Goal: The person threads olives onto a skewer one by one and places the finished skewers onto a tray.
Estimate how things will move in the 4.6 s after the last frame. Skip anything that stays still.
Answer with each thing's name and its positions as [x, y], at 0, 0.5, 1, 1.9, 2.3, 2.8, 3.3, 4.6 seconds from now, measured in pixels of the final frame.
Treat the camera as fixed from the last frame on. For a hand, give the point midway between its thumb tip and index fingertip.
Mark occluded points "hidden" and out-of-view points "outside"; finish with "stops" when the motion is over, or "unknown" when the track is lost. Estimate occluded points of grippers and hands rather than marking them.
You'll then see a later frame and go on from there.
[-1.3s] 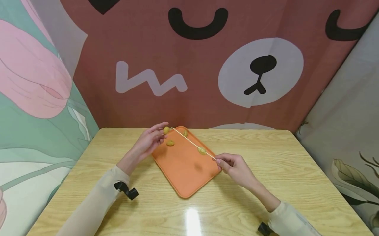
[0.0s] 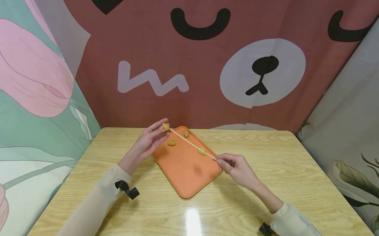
green olive: [166, 127] [166, 125] [167, 126] [169, 129] [171, 132] [178, 138] stops
left hand: [166, 123] [166, 123] [168, 125] [169, 131] [172, 135] [178, 141] [183, 143] [179, 141]

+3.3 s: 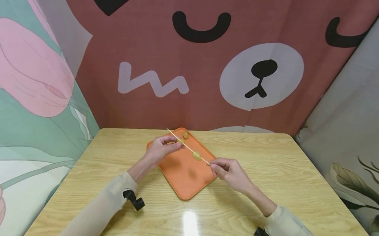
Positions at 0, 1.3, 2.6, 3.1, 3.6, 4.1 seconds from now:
thin wooden skewer: [192, 150] [191, 149] [195, 147] [201, 142] [204, 142] [204, 144]
green olive: [197, 155] [195, 155] [198, 151] [203, 146] [207, 145] [207, 146]
green olive: [181, 142] [179, 141] [188, 144] [195, 139] [198, 139] [198, 140]
left hand: [182, 144] [179, 142] [185, 141] [173, 136] [173, 146] [175, 146]
right hand: [212, 168] [213, 168] [216, 164] [221, 158] stops

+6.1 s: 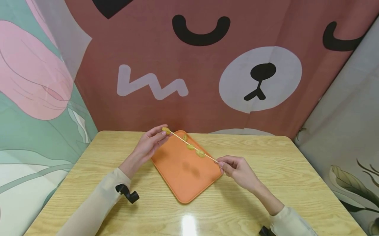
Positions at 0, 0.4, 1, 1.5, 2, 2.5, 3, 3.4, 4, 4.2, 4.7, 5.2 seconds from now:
thin wooden skewer: [196, 149] [196, 149] [195, 151] [193, 152] [193, 154] [193, 154] [193, 155] [192, 155] [192, 155] [193, 155] [197, 151] [208, 142]
green olive: [200, 153] [200, 154] [199, 156] [197, 158] [197, 158] [197, 158] [196, 159] [195, 159] [196, 159] [196, 159] [200, 155] [211, 146]
green olive: [191, 147] [191, 147] [189, 149] [188, 150] [187, 151] [187, 152] [186, 153] [186, 153] [186, 153] [187, 152] [190, 148] [202, 140]
green olive: [166, 130] [166, 131] [166, 131] [169, 133] [170, 136] [173, 139] [175, 144] [177, 145] [178, 145] [179, 146] [183, 142] [196, 134]
left hand: [167, 129] [167, 129] [167, 129] [172, 133] [172, 139] [173, 142] [176, 145] [178, 146] [180, 147] [181, 145] [179, 140] [181, 136]
right hand: [219, 164] [219, 164] [217, 167] [216, 169] [215, 170] [215, 170] [214, 172] [214, 172] [214, 171] [214, 171] [218, 167] [228, 157]

